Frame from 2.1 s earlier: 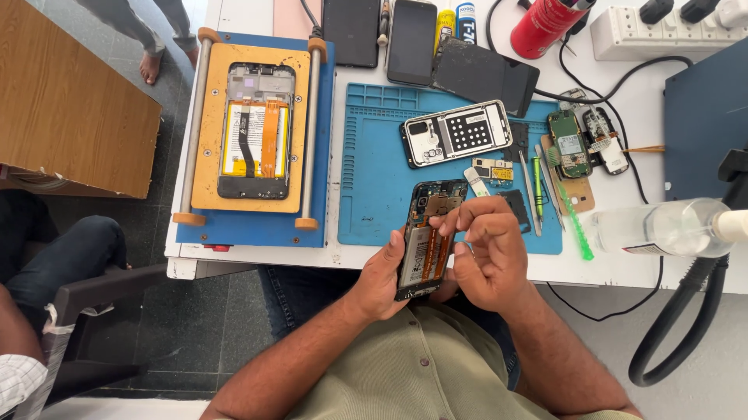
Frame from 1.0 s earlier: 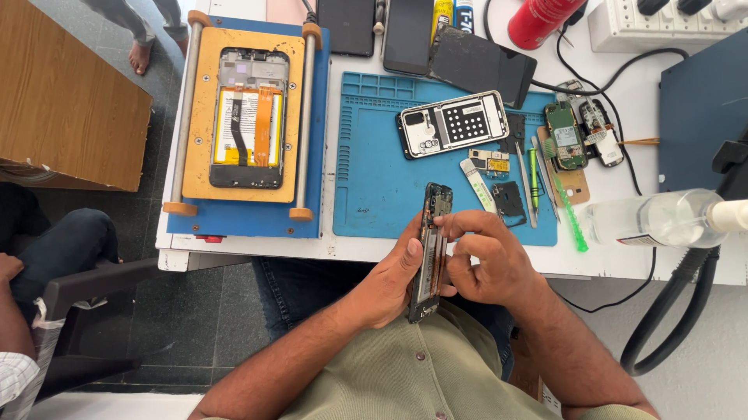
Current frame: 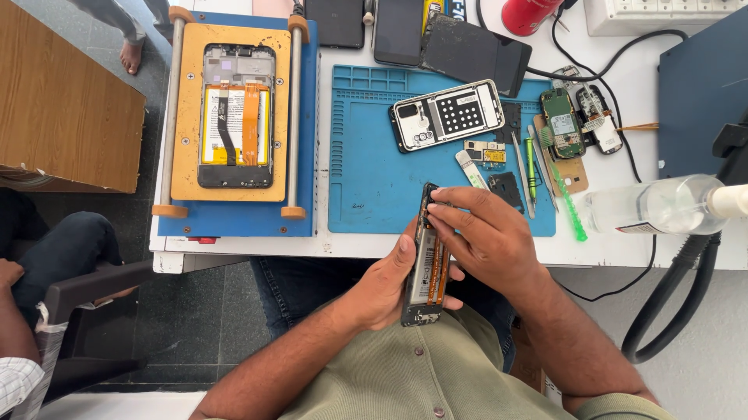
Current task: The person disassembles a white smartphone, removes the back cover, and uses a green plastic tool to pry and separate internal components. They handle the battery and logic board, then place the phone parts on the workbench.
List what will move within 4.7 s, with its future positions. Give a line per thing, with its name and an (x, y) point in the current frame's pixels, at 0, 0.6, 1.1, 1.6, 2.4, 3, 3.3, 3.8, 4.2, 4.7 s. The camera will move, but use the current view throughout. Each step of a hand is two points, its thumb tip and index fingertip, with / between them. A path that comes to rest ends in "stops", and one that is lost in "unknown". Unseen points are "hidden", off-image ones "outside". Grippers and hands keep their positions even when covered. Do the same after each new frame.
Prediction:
left hand: (400, 234)/(438, 213) (398, 231)/(434, 210) (391, 228)/(444, 225) (384, 230)/(439, 229) (390, 245)/(433, 224) (394, 242)/(435, 221) (394, 240)/(436, 221) (400, 244)/(433, 220) (426, 264)/(429, 226) (426, 278)/(433, 227)
right hand: (432, 218)/(434, 206) (425, 222)/(426, 206) (472, 204)/(471, 194) (457, 250)/(463, 239) (444, 243)/(450, 234) (447, 241)/(451, 229) (447, 239)/(452, 230) (456, 245)/(470, 236) (447, 243)/(458, 231) (438, 246)/(445, 234)

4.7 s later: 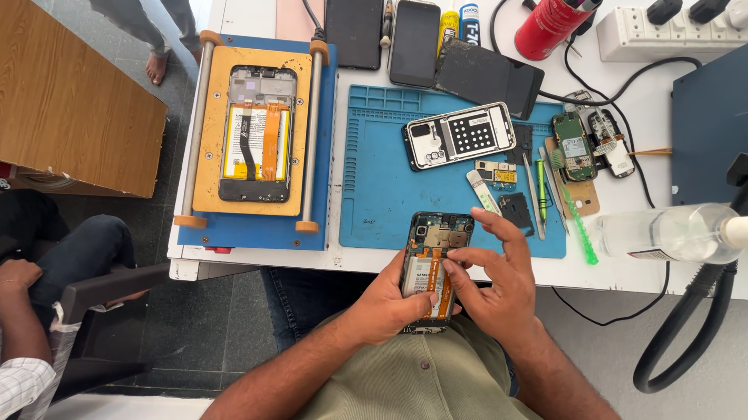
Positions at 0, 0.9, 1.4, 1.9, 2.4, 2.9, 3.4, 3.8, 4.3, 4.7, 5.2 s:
opened black smartphone with exposed battery and two orange flex cables: (434, 272) (435, 275) (435, 270) (434, 271) (436, 272) (437, 279) (434, 287) (440, 288) stops
left hand: (434, 297)/(442, 247) (433, 304)/(443, 254) (435, 303)/(443, 249) (434, 305)/(442, 252) (436, 309)/(439, 251) (434, 313)/(444, 258) (436, 314)/(446, 257) (440, 320)/(450, 266) (439, 322)/(450, 266) (439, 323)/(453, 269) (441, 326)/(460, 268)
right hand: (446, 266)/(453, 255) (444, 270)/(449, 257) (438, 271)/(444, 261) (437, 271)/(443, 259) (438, 273)/(441, 260) (444, 278)/(448, 270) (493, 303)/(505, 299) (482, 309)/(494, 305) (473, 309)/(485, 305) (483, 303)/(494, 290) (488, 303)/(503, 282)

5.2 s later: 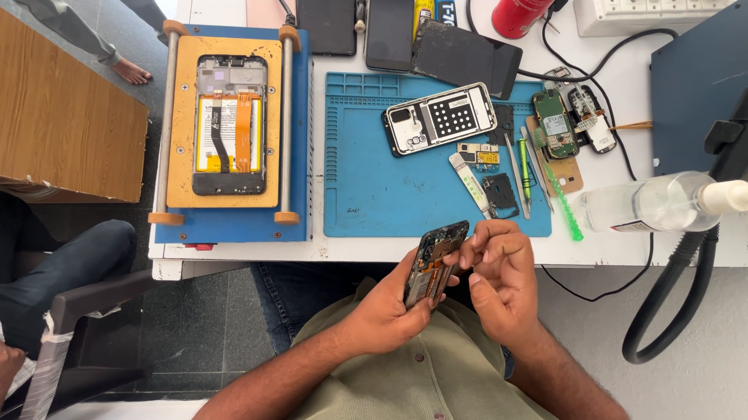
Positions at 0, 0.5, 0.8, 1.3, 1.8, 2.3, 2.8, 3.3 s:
opened black smartphone with exposed battery and two orange flex cables: (431, 270) (435, 272) (426, 276) (420, 278) (425, 279) (422, 276) (413, 274) (393, 268)
left hand: (429, 305)/(446, 246) (431, 307)/(448, 247) (430, 303)/(439, 246) (419, 284)/(433, 249) (425, 290)/(436, 250) (422, 283)/(435, 247) (412, 280)/(426, 244) (393, 268)/(406, 237)
right hand: (475, 279)/(487, 257) (477, 279)/(490, 256) (479, 278)/(489, 261) (471, 251)/(472, 224) (444, 241)/(442, 216) (443, 235)/(445, 226) (479, 218)/(482, 199) (507, 165)/(516, 160)

